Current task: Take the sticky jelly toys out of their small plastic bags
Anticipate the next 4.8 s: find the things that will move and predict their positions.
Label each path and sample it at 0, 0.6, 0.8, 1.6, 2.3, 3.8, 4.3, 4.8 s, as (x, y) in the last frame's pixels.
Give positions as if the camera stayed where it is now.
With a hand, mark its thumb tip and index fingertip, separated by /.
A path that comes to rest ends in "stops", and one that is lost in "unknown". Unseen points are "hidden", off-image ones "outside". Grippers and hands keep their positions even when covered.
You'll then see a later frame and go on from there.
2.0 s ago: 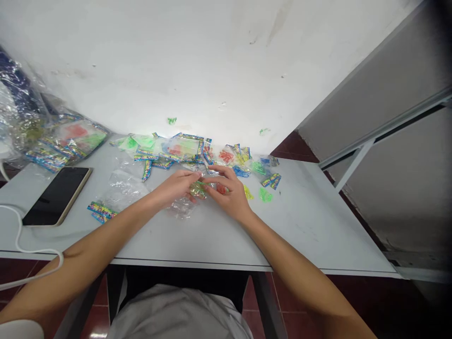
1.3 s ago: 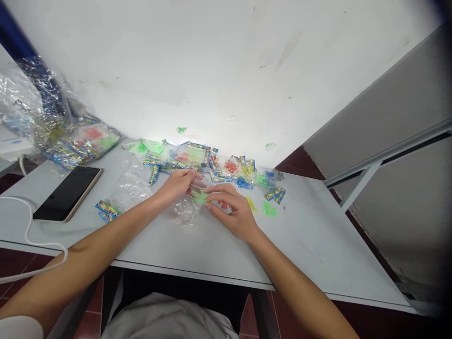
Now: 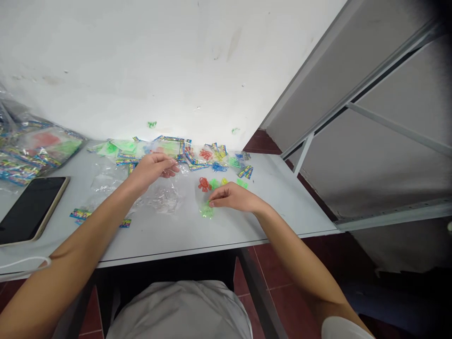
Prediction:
small clear inner bag: (177, 170) (162, 189) (168, 198) hidden hidden hidden hidden hidden
clear packet with blue printed header: hidden hidden hidden (176, 152) (186, 172) (177, 185) stops
green sticky jelly toy: hidden hidden hidden (175, 153) (184, 170) (184, 182) (184, 185) (180, 187)
small clear inner bag: hidden hidden hidden (175, 153) (184, 170) (183, 181) (184, 183) (180, 185)
left hand: (178, 160)/(177, 166) (176, 180)/(174, 184) (173, 192)/(176, 192) (167, 150)/(157, 147) (180, 161)/(171, 152) (189, 174)/(190, 173) (189, 179)/(190, 178) (184, 178)/(190, 174)
right hand: (210, 204)/(209, 206) (210, 198)/(206, 197) (200, 184)/(203, 186) (188, 140)/(194, 146) (191, 166)/(192, 165) (190, 169)/(185, 170) (194, 165)/(191, 170) (196, 169)/(188, 169)

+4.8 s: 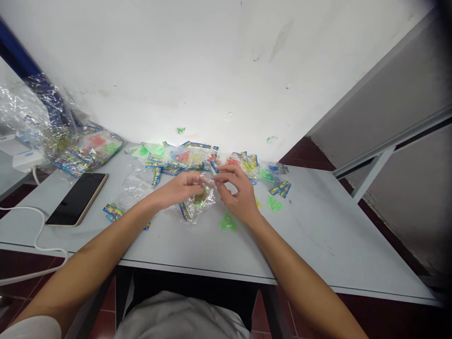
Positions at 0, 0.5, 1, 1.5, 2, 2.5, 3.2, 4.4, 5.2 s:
clear packet with blue printed header: (197, 200) (195, 199) (192, 202) (189, 199) (140, 199) (144, 199) (119, 202) stops
green sticky jelly toy: (200, 199) (196, 197) (199, 201) (215, 178) (207, 187) (204, 190) (209, 182) (201, 187) (201, 190)
small clear inner bag: (201, 197) (198, 196) (200, 198) (216, 177) (207, 187) (205, 189) (209, 181) (200, 187) (200, 189)
left hand: (205, 191)/(212, 187) (202, 190)/(209, 176) (207, 191)/(210, 178) (202, 185)/(201, 173) (142, 204)/(128, 181) (153, 186)/(150, 175) (211, 179)/(213, 178) (208, 173)/(213, 182) (212, 178)/(213, 187)
right hand: (219, 182)/(211, 181) (213, 183)/(209, 186) (209, 189)/(209, 194) (229, 171)/(234, 173) (214, 179)/(218, 180) (213, 182)/(214, 181) (215, 176)/(218, 179) (213, 181)/(211, 176) (212, 184)/(208, 177)

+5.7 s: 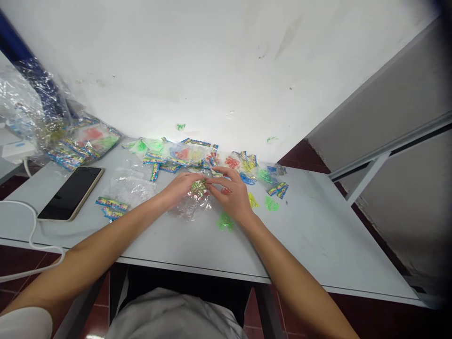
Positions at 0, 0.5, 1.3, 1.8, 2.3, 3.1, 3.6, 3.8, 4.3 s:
green sticky jelly toy: (198, 187) (198, 189) (196, 191) (235, 202) (254, 215) (243, 223) stops
small clear inner bag: (198, 187) (197, 189) (192, 181) (184, 185) (186, 199) hidden hidden hidden hidden
left hand: (209, 175)/(211, 183) (209, 175)/(209, 186) (193, 165)/(197, 171) (193, 174)/(192, 169) unknown
right hand: (209, 184)/(205, 182) (209, 184)/(206, 183) (204, 192)/(202, 194) (239, 198)/(235, 200) (263, 216)/(257, 216) (245, 213)/(248, 215) (232, 182)/(234, 187) (213, 169)/(212, 169) (186, 164)/(182, 163)

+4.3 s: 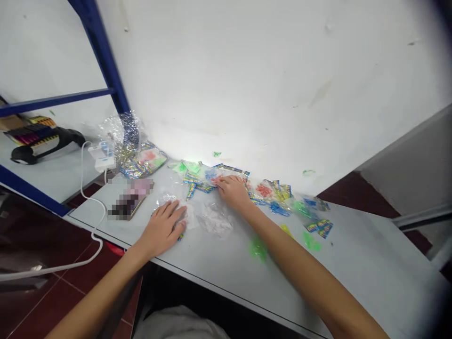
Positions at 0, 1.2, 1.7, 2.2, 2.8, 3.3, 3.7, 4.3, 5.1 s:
clear packet with blue printed header: (219, 180) (240, 195) (235, 205) (247, 207) (235, 221) (236, 220) (232, 206) (225, 206) (224, 207)
red sticky jelly toy: (218, 179) (238, 191) (233, 204) (246, 212) (236, 219) (236, 219) (232, 206) (228, 204) (249, 197)
small clear inner bag: (218, 179) (238, 191) (234, 203) (245, 208) (236, 219) (237, 218) (235, 205) (231, 204) (251, 196)
left hand: (181, 220)/(184, 207) (238, 190)/(235, 191) (235, 199)/(230, 197) (253, 220)/(250, 195) (247, 209)/(248, 208) (248, 215)/(248, 209) (239, 194)/(238, 198) (236, 193)/(234, 199) (227, 192)/(226, 196)
right hand: (217, 185)/(213, 184) (234, 208)/(234, 206) (248, 203)/(255, 187) (252, 202)/(254, 193) (245, 205)/(245, 201) (253, 200)/(250, 203) (256, 198)/(259, 189) (248, 203)/(244, 202) (264, 195)/(263, 197)

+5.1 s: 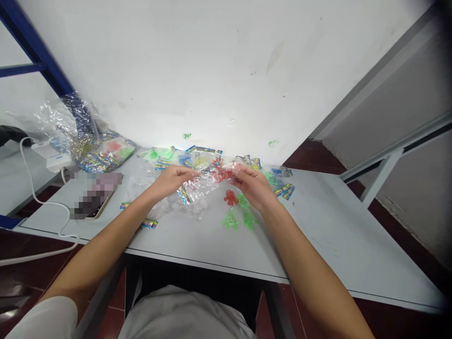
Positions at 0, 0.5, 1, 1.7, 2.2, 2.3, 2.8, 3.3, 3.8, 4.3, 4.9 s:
clear packet with blue printed header: (196, 186) (146, 204) (149, 202) (143, 196) (144, 201) (134, 200) stops
red sticky jelly toy: (222, 174) (221, 180) (221, 183) (218, 187) (219, 186) (219, 187) (214, 188) (209, 190) (201, 186) (199, 191) (204, 187)
small clear inner bag: (222, 172) (221, 179) (221, 181) (218, 186) (219, 185) (220, 185) (216, 184) (211, 186) (203, 183) (201, 186) (205, 184)
left hand: (198, 172)/(199, 177) (144, 192)/(137, 178) (159, 203)/(145, 185) (169, 205)/(149, 182) (161, 199)/(151, 176) (166, 192)/(159, 170) (220, 181)/(217, 184) (217, 184)/(209, 186) (210, 172)/(204, 175) (207, 166)/(206, 172) (211, 173)/(213, 176)
right hand: (234, 170)/(234, 172) (227, 174)/(232, 178) (227, 175)/(228, 180) (221, 179)/(224, 183) (223, 178)/(225, 183) (224, 178)/(225, 183) (222, 180)/(223, 184) (220, 179)/(222, 183) (216, 185)/(214, 185) (216, 186)/(215, 188) (217, 185)/(213, 180)

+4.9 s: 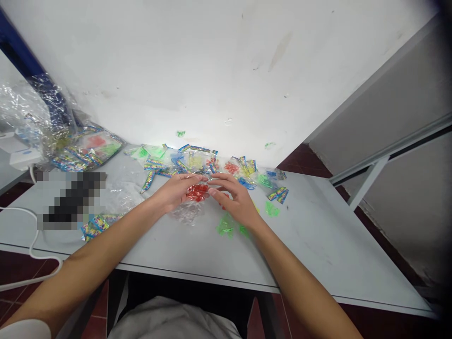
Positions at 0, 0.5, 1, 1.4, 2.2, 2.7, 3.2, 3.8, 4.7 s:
red sticky jelly toy: (198, 191) (199, 194) (200, 195) (199, 194) (199, 197) (196, 192) (214, 192) (255, 214) (268, 238)
small clear inner bag: (198, 188) (199, 194) (200, 192) (199, 192) (198, 192) (193, 189) (190, 172) (188, 176) (189, 179)
left hand: (205, 176)/(207, 179) (209, 180)/(211, 181) (207, 180)/(208, 178) (204, 178)/(208, 181) (201, 174)/(207, 174) (193, 170)/(200, 173) (185, 165)/(186, 165) (190, 173)/(191, 168) (191, 173)/(193, 170)
right hand: (211, 190)/(207, 184) (207, 191)/(204, 188) (209, 191)/(205, 189) (210, 191)/(205, 189) (212, 191)/(205, 189) (207, 197)/(201, 195) (221, 189)/(219, 189) (260, 212)/(255, 211) (273, 233)/(267, 232)

